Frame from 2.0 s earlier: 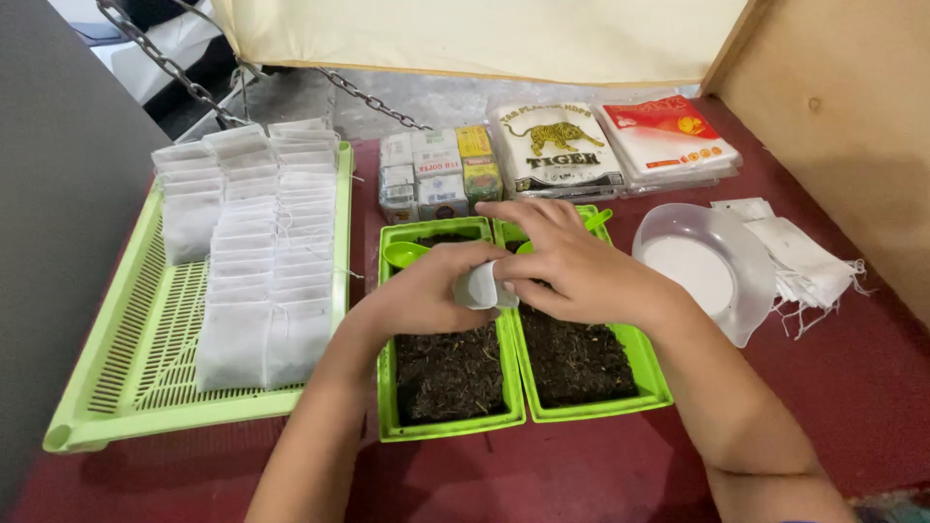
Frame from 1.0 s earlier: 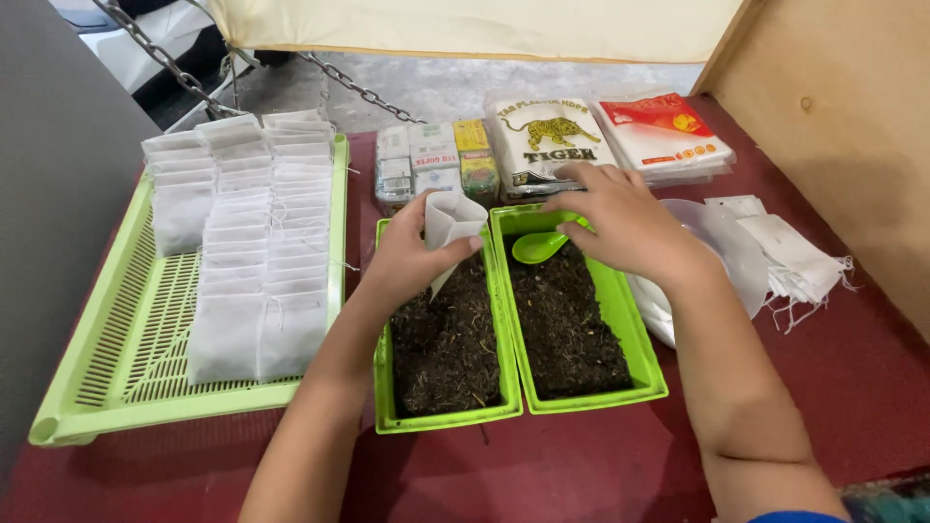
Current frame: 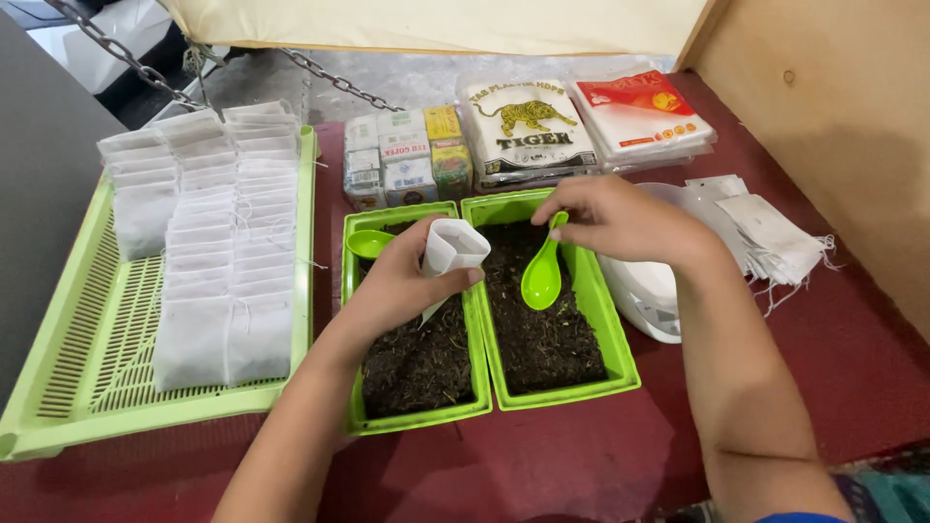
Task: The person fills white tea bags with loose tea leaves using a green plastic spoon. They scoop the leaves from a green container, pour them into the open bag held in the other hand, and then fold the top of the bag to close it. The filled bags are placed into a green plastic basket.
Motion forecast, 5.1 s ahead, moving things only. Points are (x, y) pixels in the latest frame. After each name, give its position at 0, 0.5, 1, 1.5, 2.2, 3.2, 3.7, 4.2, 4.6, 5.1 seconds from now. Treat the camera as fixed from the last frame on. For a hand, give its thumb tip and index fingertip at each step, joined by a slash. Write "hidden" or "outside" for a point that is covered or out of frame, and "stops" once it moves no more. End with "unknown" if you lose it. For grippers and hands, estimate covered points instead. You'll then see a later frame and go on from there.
white tea bag: (453, 257) (472, 273) (475, 274) (474, 273) (475, 275) (465, 262) (466, 268) (467, 270) (461, 260) (463, 259)
green plastic spoon: (546, 266) (546, 281) (558, 258) (529, 259) (537, 324) (544, 271) (545, 202) (499, 222) (544, 215) (520, 303)
left hand: (476, 279)/(467, 239) (490, 293)/(493, 258) (490, 294)/(492, 265) (493, 295)/(493, 263) (491, 294)/(493, 263) (482, 279)/(483, 237) (482, 282)/(483, 245) (481, 279)/(487, 251) (485, 269)/(482, 242) (482, 269)/(483, 233)
right hand: (558, 236)/(539, 224) (548, 251)/(531, 248) (558, 228)/(547, 224) (537, 237)/(529, 234) (531, 293)/(506, 297) (556, 218)/(541, 217) (589, 150)/(580, 149) (531, 235)/(518, 225) (594, 204)/(590, 192) (532, 270)/(519, 263)

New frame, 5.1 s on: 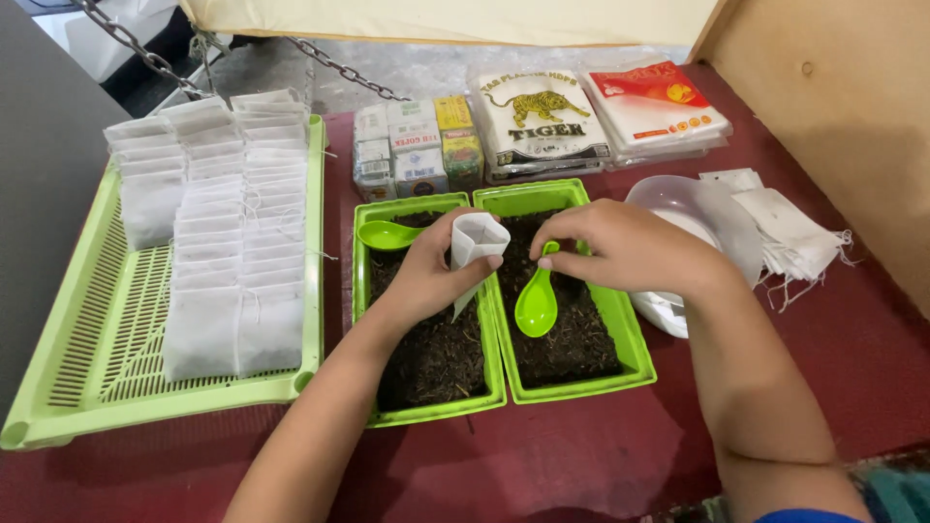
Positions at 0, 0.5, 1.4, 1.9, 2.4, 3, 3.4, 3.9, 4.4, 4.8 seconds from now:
white tea bag: (477, 250) (475, 251) (475, 252) (471, 247) (471, 252) (469, 256) (454, 243) (464, 247) stops
green plastic spoon: (539, 293) (537, 322) (556, 322) (559, 272) (552, 191) (532, 194) (571, 254) (587, 296) (576, 305) (585, 306)
left hand: (496, 260)/(497, 224) (495, 259)/(496, 224) (494, 259)/(497, 230) (487, 257)/(488, 217) (486, 261)/(488, 221) (488, 256)/(485, 225) (472, 239)/(468, 203) (490, 254)/(468, 177) (490, 263)/(474, 188) (490, 261)/(478, 194)
right hand: (549, 261)/(534, 254) (539, 289)/(521, 291) (572, 292)/(563, 297) (580, 230)/(565, 230) (601, 154)/(590, 150) (580, 202)/(567, 195) (593, 225)/(577, 222) (600, 271)/(581, 277) (566, 273)/(548, 273) (584, 272)/(564, 274)

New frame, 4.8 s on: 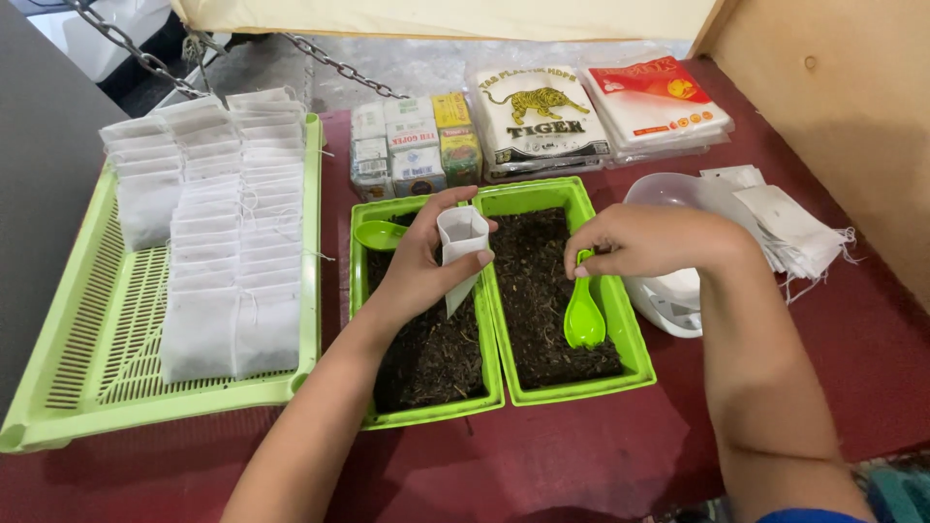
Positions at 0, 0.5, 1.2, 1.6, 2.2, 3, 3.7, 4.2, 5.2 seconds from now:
green plastic spoon: (584, 305) (589, 303) (566, 254) (551, 190) (509, 186) (556, 210) (575, 310) (575, 295) (520, 179)
left hand: (488, 261)/(476, 193) (488, 257)/(478, 194) (487, 262)/(479, 196) (485, 258)/(480, 202) (487, 258)/(485, 214) (468, 233)/(465, 198) (471, 234)/(466, 198) (474, 237)/(469, 201) (481, 251)/(478, 220)
right hand: (583, 271)/(563, 273) (582, 269)/(574, 274) (585, 207)/(576, 215) (607, 149)/(589, 148) (553, 198)/(538, 180) (597, 183)/(583, 178) (587, 278)/(569, 282) (593, 252)/(576, 263) (572, 179)/(557, 156)

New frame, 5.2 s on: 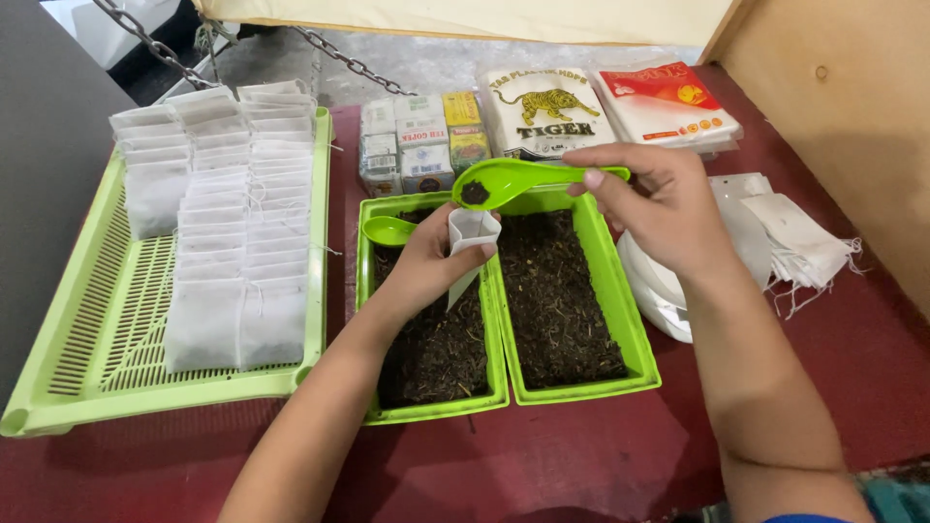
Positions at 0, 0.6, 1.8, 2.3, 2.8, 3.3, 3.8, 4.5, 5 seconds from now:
white tea bag: (471, 247) (466, 241) (487, 207) (478, 212) (484, 214) (484, 222) (488, 222) (473, 209) (469, 205)
green plastic spoon: (532, 179) (560, 183) (559, 234) stops
right hand: (586, 180)/(571, 157) (601, 167)/(586, 156) (499, 240)/(487, 225) (501, 246)/(491, 227) (500, 243)/(484, 229) (493, 249)/(475, 235) (493, 249)/(476, 226) (496, 243)/(484, 223) (495, 243)/(483, 224)

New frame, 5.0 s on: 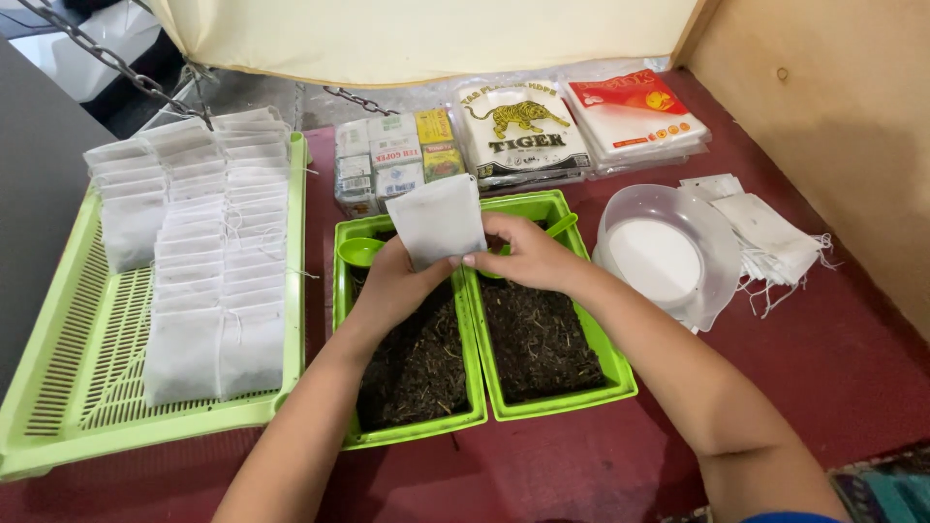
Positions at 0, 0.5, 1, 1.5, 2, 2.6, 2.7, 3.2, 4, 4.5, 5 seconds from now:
white tea bag: (439, 222) (438, 219) (439, 221) (441, 227) (445, 238) (451, 227) (454, 233) (456, 222) (468, 249) (474, 258) (471, 256)
left hand: (462, 260)/(447, 240) (459, 264)/(451, 238) (458, 268)/(453, 241) (459, 269)/(450, 239) (467, 266)/(452, 231) (460, 257)/(451, 237) (465, 257)/(457, 235) (467, 252)/(456, 238) (456, 263)/(450, 248) (453, 265)/(452, 255) (444, 249)/(442, 247)
right hand: (467, 258)/(454, 239) (469, 254)/(453, 232) (468, 255)/(453, 236) (470, 257)/(458, 242) (469, 253)/(455, 242) (473, 260)/(459, 244) (470, 259)/(455, 246) (471, 262)/(453, 248) (474, 263)/(458, 246) (492, 251)/(478, 246) (479, 251)/(473, 243)

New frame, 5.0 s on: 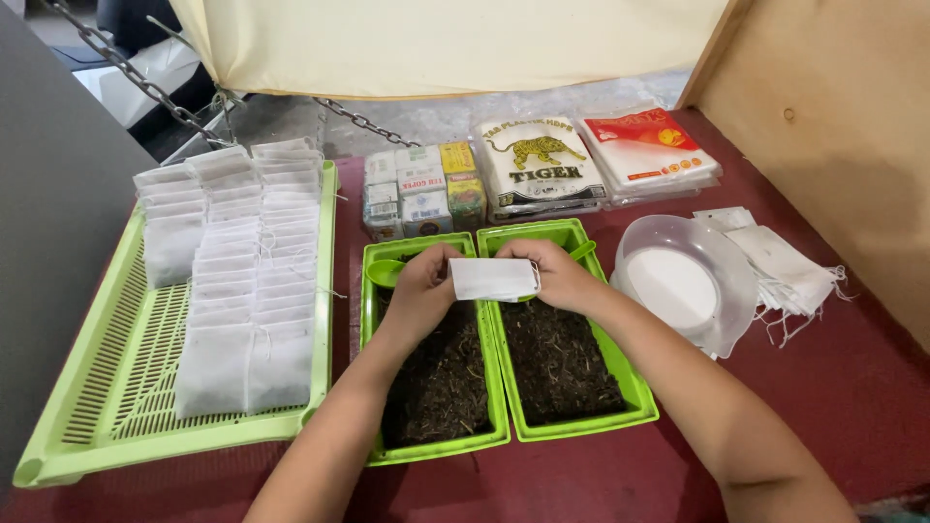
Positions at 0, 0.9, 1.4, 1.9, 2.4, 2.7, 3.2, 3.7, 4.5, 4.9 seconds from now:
white tea bag: (493, 279) (480, 237) (471, 242) (475, 247) (477, 241) (480, 241) (477, 240) (474, 254) stops
left hand: (467, 272)/(465, 270) (474, 275)/(478, 237) (465, 275)/(469, 231) (467, 275)/(471, 235) (467, 272)/(471, 231) (466, 275)/(466, 223) (469, 271)/(464, 223) (476, 281)/(462, 222) (467, 278)/(468, 243) (466, 277)/(467, 237)
right hand: (501, 274)/(495, 267) (508, 252)/(507, 220) (496, 268)/(488, 253) (501, 271)/(486, 240) (502, 268)/(488, 230) (503, 266)/(490, 226) (500, 266)/(491, 213) (500, 269)/(487, 227) (500, 268)/(487, 227) (506, 262)/(485, 225)

